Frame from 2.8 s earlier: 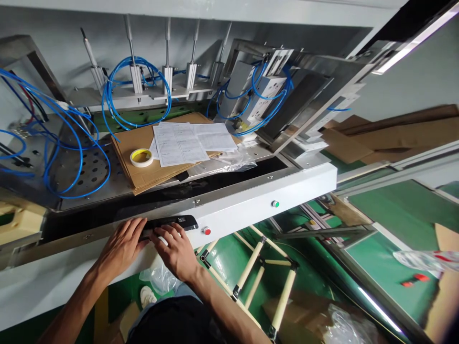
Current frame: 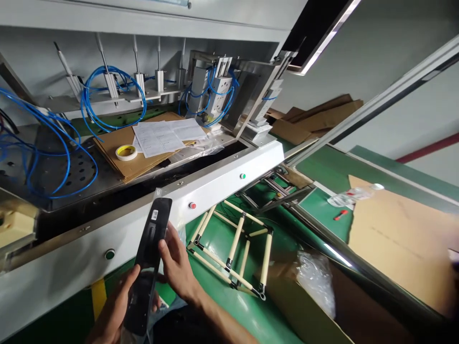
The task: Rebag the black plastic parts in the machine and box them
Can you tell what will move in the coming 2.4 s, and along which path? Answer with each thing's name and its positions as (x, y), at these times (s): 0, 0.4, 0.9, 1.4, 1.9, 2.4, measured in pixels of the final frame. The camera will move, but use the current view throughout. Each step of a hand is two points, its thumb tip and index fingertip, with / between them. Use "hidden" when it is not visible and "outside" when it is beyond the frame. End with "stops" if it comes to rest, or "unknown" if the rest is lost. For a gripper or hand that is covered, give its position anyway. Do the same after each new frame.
bagged long black plastic part: (148, 265) (188, 300) outside outside outside hidden
left hand: (140, 262)/(154, 288) (180, 297)/(187, 304) outside outside unknown
right hand: (161, 240)/(159, 215) (205, 242)/(196, 223) unknown

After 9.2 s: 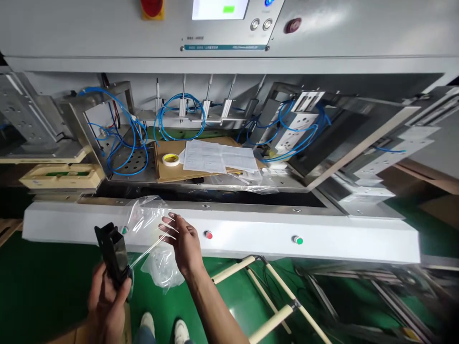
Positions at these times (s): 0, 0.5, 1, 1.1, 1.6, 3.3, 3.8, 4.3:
long black plastic part: (113, 254) (125, 228) (133, 209) (136, 208) (131, 196) hidden (71, 165) (68, 167)

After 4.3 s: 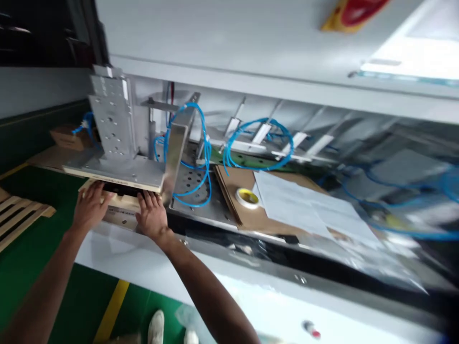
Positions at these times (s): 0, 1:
left hand: (110, 195)/(102, 183) (183, 329)/(179, 305)
right hand: (135, 213)/(139, 193) outside

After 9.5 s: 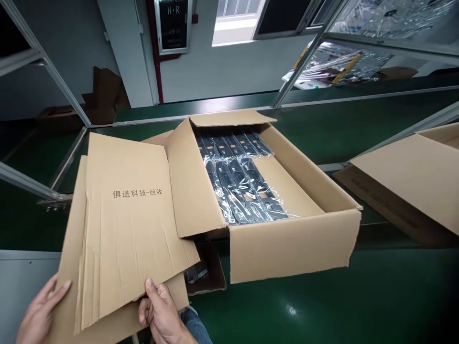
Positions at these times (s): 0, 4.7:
left hand: (70, 276)/(64, 270) outside
right hand: (148, 276)/(139, 288) outside

